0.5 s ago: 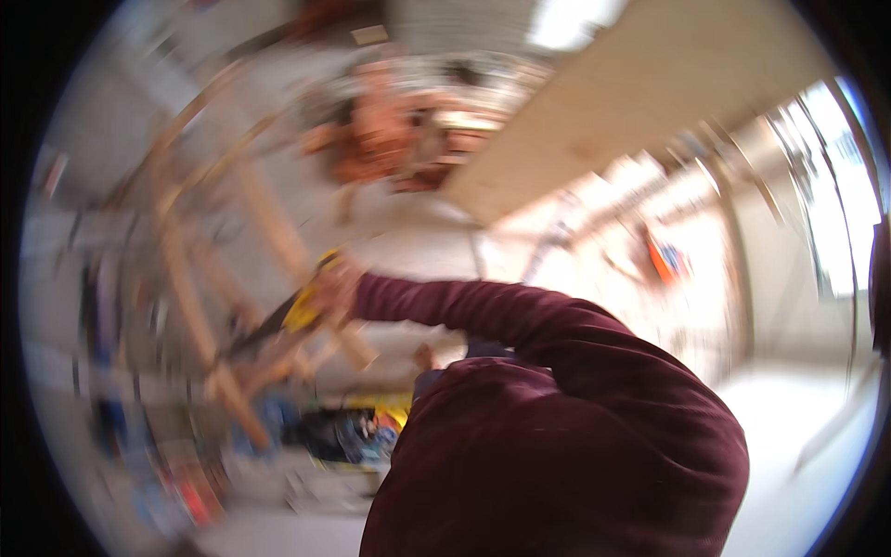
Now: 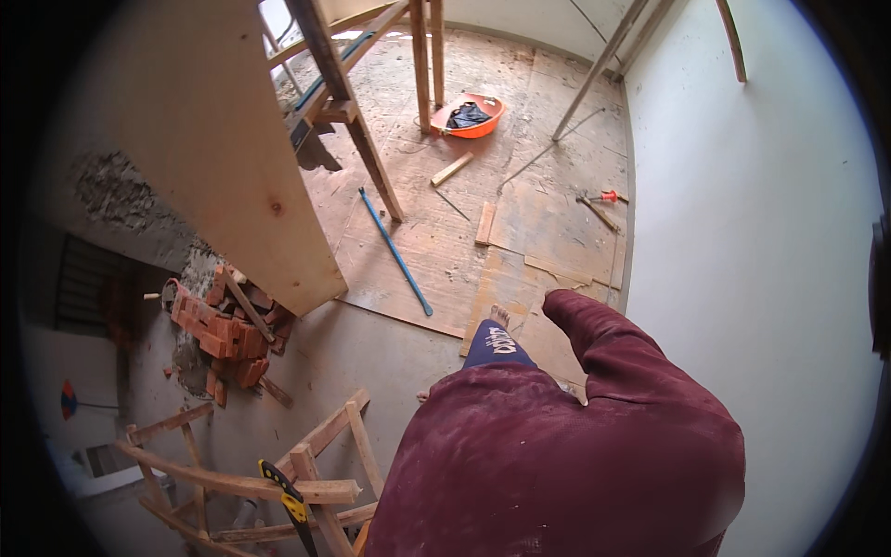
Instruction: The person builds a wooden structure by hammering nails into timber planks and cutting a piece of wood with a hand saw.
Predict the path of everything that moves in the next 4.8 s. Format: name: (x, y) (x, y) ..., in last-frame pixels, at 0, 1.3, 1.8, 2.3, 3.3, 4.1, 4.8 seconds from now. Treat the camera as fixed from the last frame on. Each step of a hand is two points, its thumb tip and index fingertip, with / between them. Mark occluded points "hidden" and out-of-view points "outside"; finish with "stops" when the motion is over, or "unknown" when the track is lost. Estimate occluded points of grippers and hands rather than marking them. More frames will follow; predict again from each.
left hand: (378, 450)/(389, 445) (442, 185)/(439, 190) (519, 117)/(500, 128) (492, 87)/(489, 81) outside stops
right hand: (548, 315)/(551, 310) (572, 264)/(575, 269) (588, 162)/(586, 175) (543, 91)/(542, 97) outside outside outside

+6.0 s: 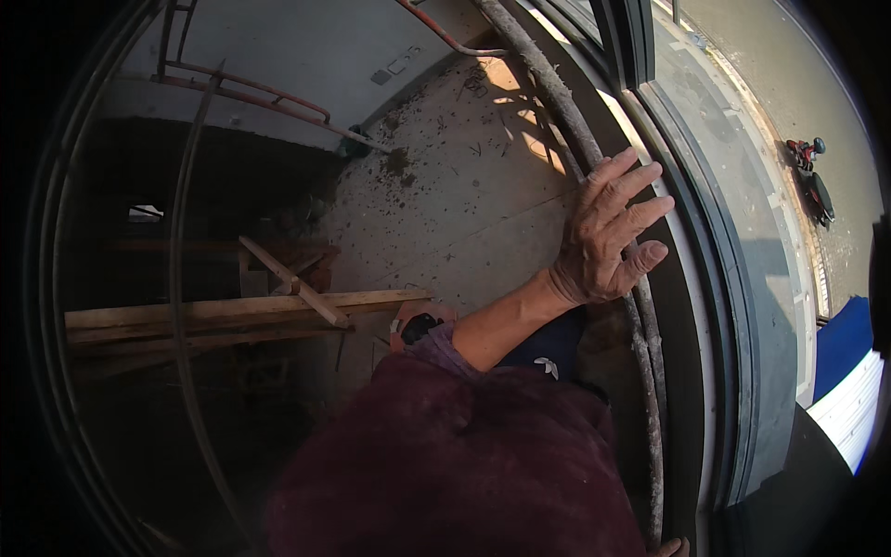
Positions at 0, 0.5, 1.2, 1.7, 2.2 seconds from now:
left hand: (663, 261)/(660, 213) (474, 426)/(467, 421) (444, 444)/(448, 443) (415, 431)/(421, 430) (401, 429)/(409, 428)
right hand: (680, 534)/(686, 538) (690, 525)/(695, 531) (690, 458)/(715, 451) (544, 456)/(556, 448) (431, 355)/(440, 346)

